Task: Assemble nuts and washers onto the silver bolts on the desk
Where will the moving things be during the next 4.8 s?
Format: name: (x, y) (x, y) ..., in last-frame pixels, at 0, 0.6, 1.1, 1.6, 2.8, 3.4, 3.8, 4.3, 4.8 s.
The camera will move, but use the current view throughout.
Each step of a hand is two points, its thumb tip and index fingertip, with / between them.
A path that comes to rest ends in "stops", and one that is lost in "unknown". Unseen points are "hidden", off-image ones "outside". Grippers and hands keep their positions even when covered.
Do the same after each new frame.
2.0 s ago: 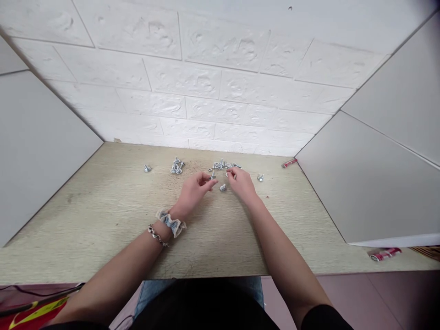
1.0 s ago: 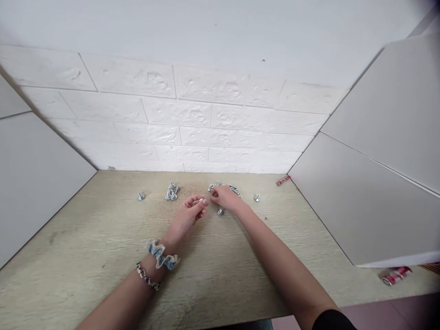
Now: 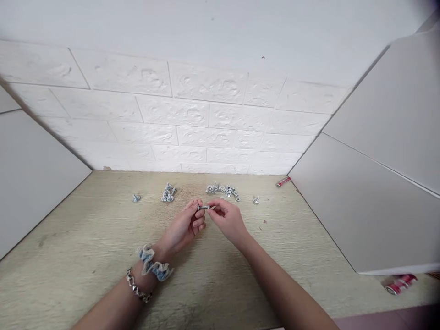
left hand: (202, 202)/(201, 207) (201, 202)/(201, 208) (201, 202)/(203, 213) (208, 206)/(212, 210) (208, 207)/(208, 202) (208, 217)/(217, 212) (208, 217)/(215, 216) (213, 219)/(219, 223) (213, 216)/(220, 211)
right hand: (209, 212)/(206, 207) (208, 213)/(201, 207) (208, 215)/(198, 211) (208, 214)/(200, 213) (211, 212)/(203, 208) (208, 215)/(201, 212) (207, 216)/(200, 213) (207, 214)/(213, 216) (215, 213)/(209, 210)

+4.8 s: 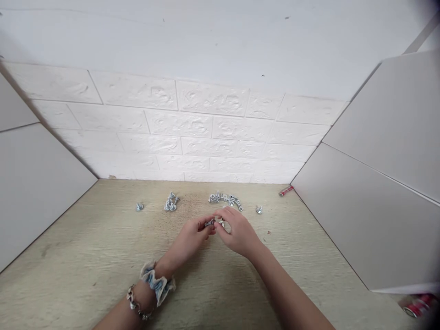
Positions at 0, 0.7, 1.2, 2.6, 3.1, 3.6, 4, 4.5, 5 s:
silver bolt: (209, 223) (208, 222) (209, 222) (205, 221) (203, 218) (210, 227) (205, 220) (232, 209) (231, 226)
small silver nut: (212, 222) (211, 222) (212, 220) (207, 219) (205, 216) (212, 224) (207, 219) (219, 221) (231, 224)
left hand: (216, 226)/(223, 220) (215, 227)/(223, 221) (216, 226)/(222, 220) (206, 215)/(211, 208) (204, 212)/(208, 206) (212, 220)/(214, 209) (209, 216)/(208, 208) (207, 212)/(212, 214) (209, 218)/(212, 218)
right hand: (218, 223)/(213, 220) (215, 226)/(207, 223) (215, 225)/(208, 218) (216, 222)/(209, 227) (223, 220)/(208, 226) (216, 223)/(203, 212) (215, 220)/(210, 219) (231, 211)/(228, 212) (237, 212)/(236, 216)

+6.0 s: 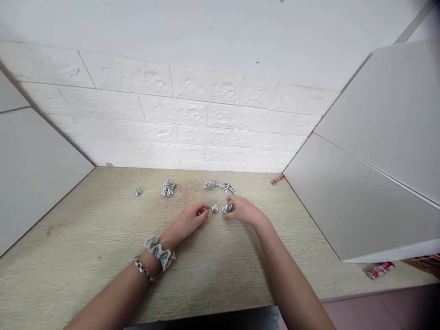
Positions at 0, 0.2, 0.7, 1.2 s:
left hand: (207, 211)/(210, 210) (192, 197)/(194, 194) (171, 192)/(175, 190) (179, 195)/(177, 192)

